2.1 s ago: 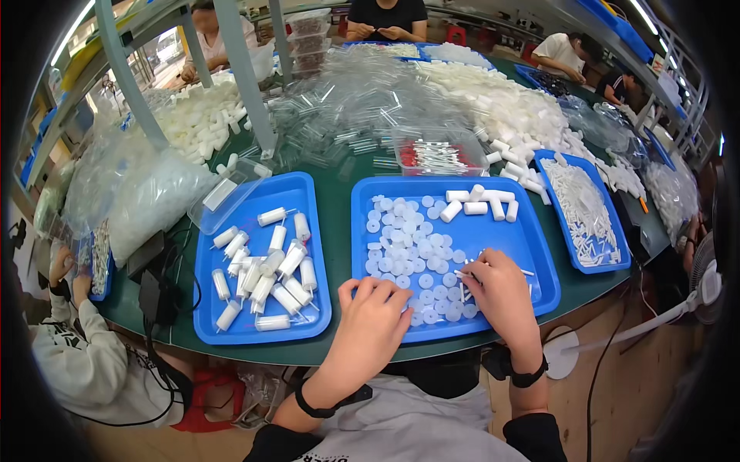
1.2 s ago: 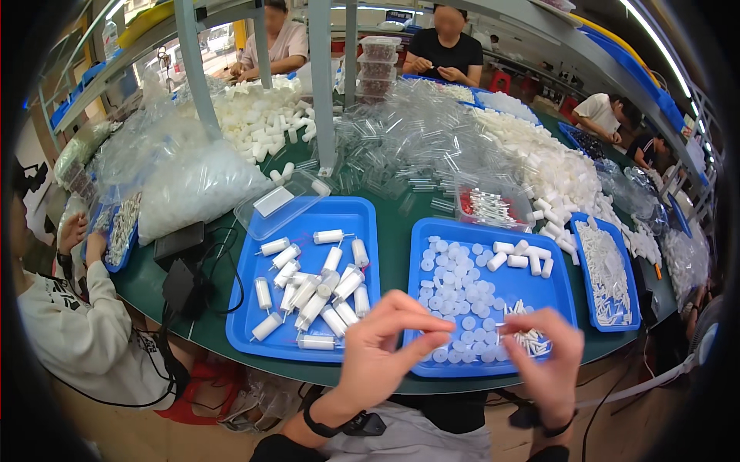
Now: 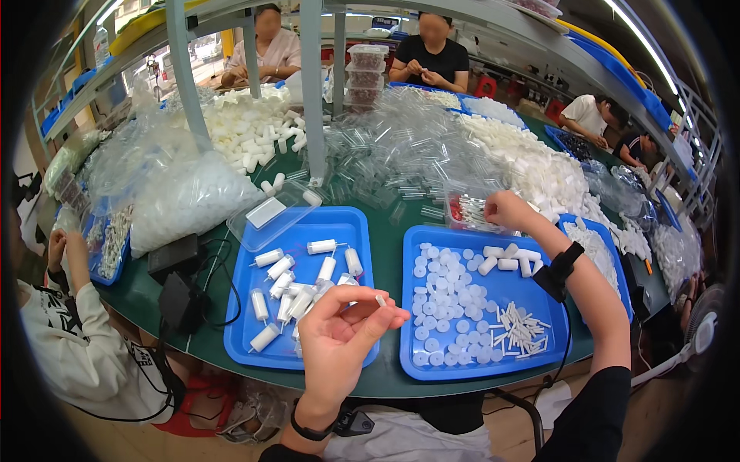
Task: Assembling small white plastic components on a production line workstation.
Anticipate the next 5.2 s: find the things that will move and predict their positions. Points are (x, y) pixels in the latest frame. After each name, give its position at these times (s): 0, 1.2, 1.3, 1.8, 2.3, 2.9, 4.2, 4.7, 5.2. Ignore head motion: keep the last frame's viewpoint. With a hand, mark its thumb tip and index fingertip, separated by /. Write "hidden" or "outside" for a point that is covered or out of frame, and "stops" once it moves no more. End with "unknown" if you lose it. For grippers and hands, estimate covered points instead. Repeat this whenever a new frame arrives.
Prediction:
thin white plastic tube: (380, 301) (433, 310) (432, 311) (438, 309) (439, 320) (441, 339) (454, 355) (453, 359) (452, 362)
small pin component with red wire: hidden (500, 190) (501, 190) (484, 238) (470, 304) (469, 327) (476, 349) (434, 314) (456, 326)
left hand: (389, 313)/(379, 296) (434, 325)/(432, 308) (433, 326)/(431, 308) (437, 323)/(431, 307) (439, 328)/(438, 314) (450, 343)/(444, 331) (466, 355)/(465, 342) (432, 334)/(434, 311) (451, 348)/(452, 316)
right hand: (491, 221)/(490, 216) (499, 197)/(492, 189) (503, 198)/(494, 190) (507, 238)/(501, 226) (498, 297)/(489, 290) (471, 337)/(465, 316) (493, 351)/(486, 332) (496, 288)/(488, 275) (489, 291)/(481, 275)

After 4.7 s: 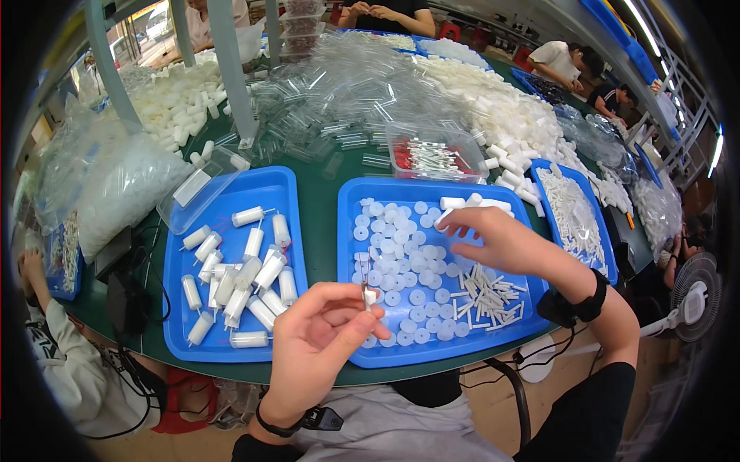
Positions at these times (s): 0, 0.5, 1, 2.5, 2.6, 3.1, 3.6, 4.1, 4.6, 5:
thin white plastic tube: (397, 352) (396, 356) (404, 369) (408, 377) (408, 377) (413, 373) (410, 367) hidden hidden hidden
small pin component with red wire: (368, 296) (397, 310) (409, 353) (414, 359) (415, 359) (419, 355) (418, 352) (421, 336) (421, 349) (409, 345)
translucent round plastic disc: hidden (437, 241) (452, 285) (432, 308) (432, 308) (436, 305) (434, 302) (430, 315) (426, 333) (412, 332)
left hand: (367, 322)/(368, 292) (393, 339)/(393, 297) (407, 380)/(421, 328) (411, 390)/(423, 324) (411, 390)/(424, 324) (415, 384)/(421, 312) (414, 381)/(422, 310) (411, 358)/(413, 318) (408, 363)/(419, 344) (407, 354)/(410, 344)
right hand: (457, 249)/(447, 234) (449, 253)/(437, 235) (464, 290)/(434, 274) (449, 322)/(424, 296) (448, 322)/(423, 296) (452, 319)/(426, 290) (446, 314)/(421, 286) (445, 334)/(419, 298) (435, 338)/(404, 319) (418, 336)/(407, 326)

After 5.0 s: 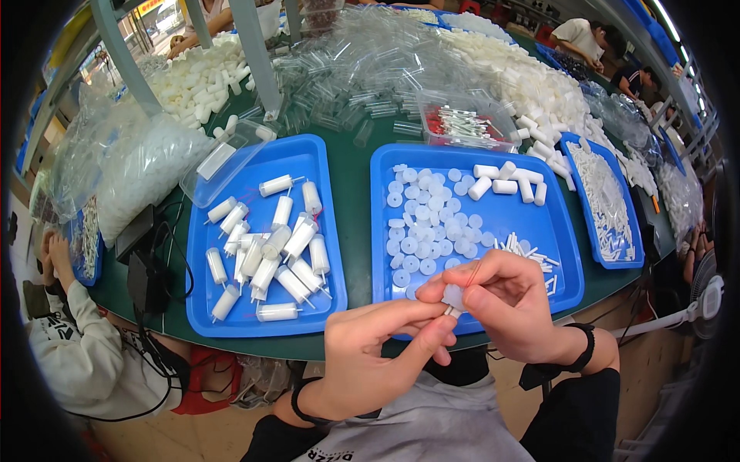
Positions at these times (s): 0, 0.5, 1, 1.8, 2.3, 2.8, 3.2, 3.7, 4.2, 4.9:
thin white plastic tube: hidden hidden hidden (475, 328) (515, 220) stops
small pin component with red wire: (451, 312) (457, 315) (464, 318) (495, 302) (528, 214) stops
translucent round plastic disc: (456, 298) (452, 314) (466, 303) (504, 291) (534, 212) stops
left hand: (446, 324)/(450, 313) (438, 334)/(448, 320) (451, 331)/(466, 311) (460, 341)/(464, 331) (467, 341)/(467, 329) (467, 347)/(463, 334) (463, 368)/(468, 347) (468, 364)/(475, 342) (473, 371)/(429, 266) (494, 427)/(492, 338)
right hand: (460, 303)/(449, 292) (457, 319)/(452, 308) (498, 299)/(461, 277) (511, 292)/(509, 275) (567, 231)/(579, 223) outside outside outside outside (584, 408)/(616, 294)

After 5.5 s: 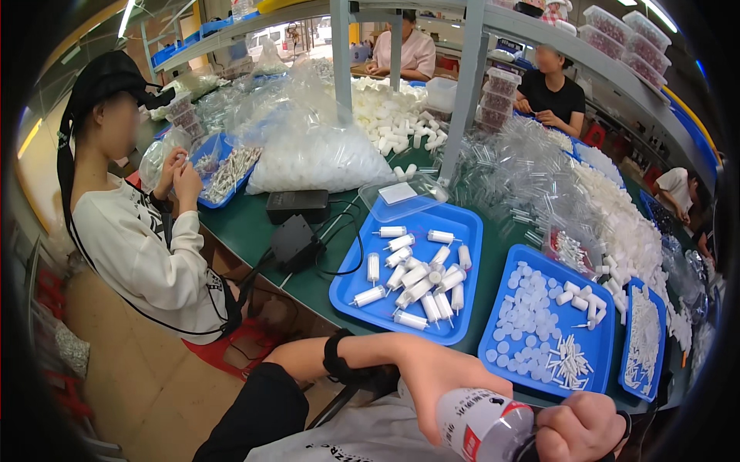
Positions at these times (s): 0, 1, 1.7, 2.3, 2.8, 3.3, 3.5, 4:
white-labelled drink bottle: (483, 427) (486, 392) (479, 363) (566, 346) (677, 349) (580, 385) (494, 404) (463, 429)
black bottle cap: (536, 445) hidden (560, 420) hidden hidden hidden (571, 430) (532, 445)
left hand: (427, 445)/(502, 410) (451, 428)/(518, 369) (490, 383)/(490, 343) (559, 362)/(555, 357) (611, 364)/(633, 375) (566, 393)/(589, 364) (509, 385)/(537, 342) (463, 441)/(499, 387)
right hand: outside/(542, 426) outside/(581, 427) (539, 440)/(540, 410) (529, 439)/(534, 418) (524, 440)/(533, 420) (532, 438)/(541, 413) (517, 451)/(545, 414) (549, 444)/(552, 432)

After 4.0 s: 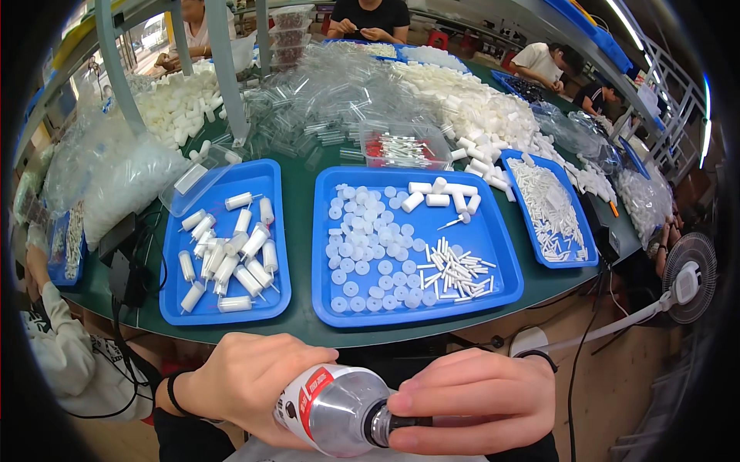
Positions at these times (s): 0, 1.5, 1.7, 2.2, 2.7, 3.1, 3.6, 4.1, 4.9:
white-labelled drink bottle: (333, 409) (357, 376) (356, 408) (324, 384) (325, 362) (327, 366) (299, 367) (269, 366) outside
black bottle cap: (405, 425) (419, 365) hidden hidden hidden (379, 349) (333, 350) (291, 349) hidden
left hand: (334, 426)/(330, 356) (361, 406)/(354, 340) (353, 458)/(375, 395) (335, 440)/(331, 370) (337, 427)/(317, 362) (346, 420)/(314, 360) outside/(343, 396) (299, 422)/(269, 335) (312, 343)/(307, 310)
right hand: (423, 426)/(400, 423) (424, 344)/(466, 358) outside/(462, 417) (354, 430)/(426, 389) (356, 382)/(403, 371) (350, 353)/(403, 356) (369, 439)/(411, 401) (359, 434)/(318, 349) outside

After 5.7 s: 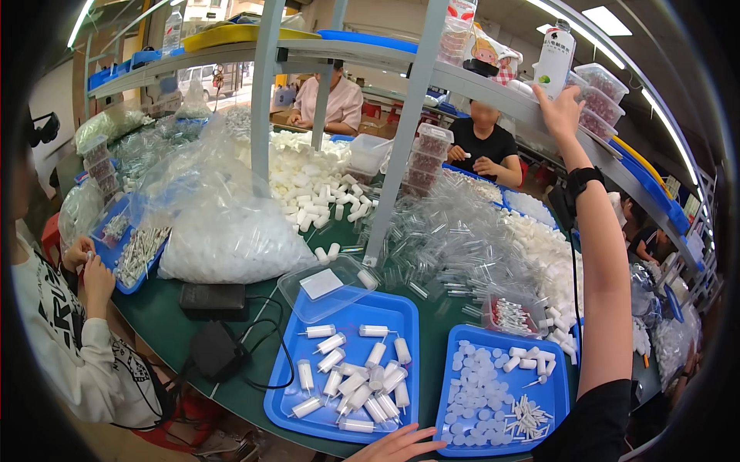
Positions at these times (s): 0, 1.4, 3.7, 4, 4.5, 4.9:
thin white plastic tube: (528, 386) (528, 383) (545, 388) stops
small pin component with red wire: (538, 381) (538, 379) (553, 392) stops
translucent round plastic disc: (542, 379) (544, 378) (557, 394) stops
small pin component with red wire: hidden hidden hidden (522, 424) (501, 430) (489, 433)
left hand: outside (500, 425)/(503, 419) (462, 432)/(468, 417) (462, 429)/(463, 413) (477, 434)/(479, 414) (484, 431)/(487, 422)
right hand: (534, 85)/(567, 92) (538, 387)/(536, 378) (559, 369)/(557, 360) (522, 435)/(528, 426) (498, 440)/(507, 432) (485, 444)/(492, 436)

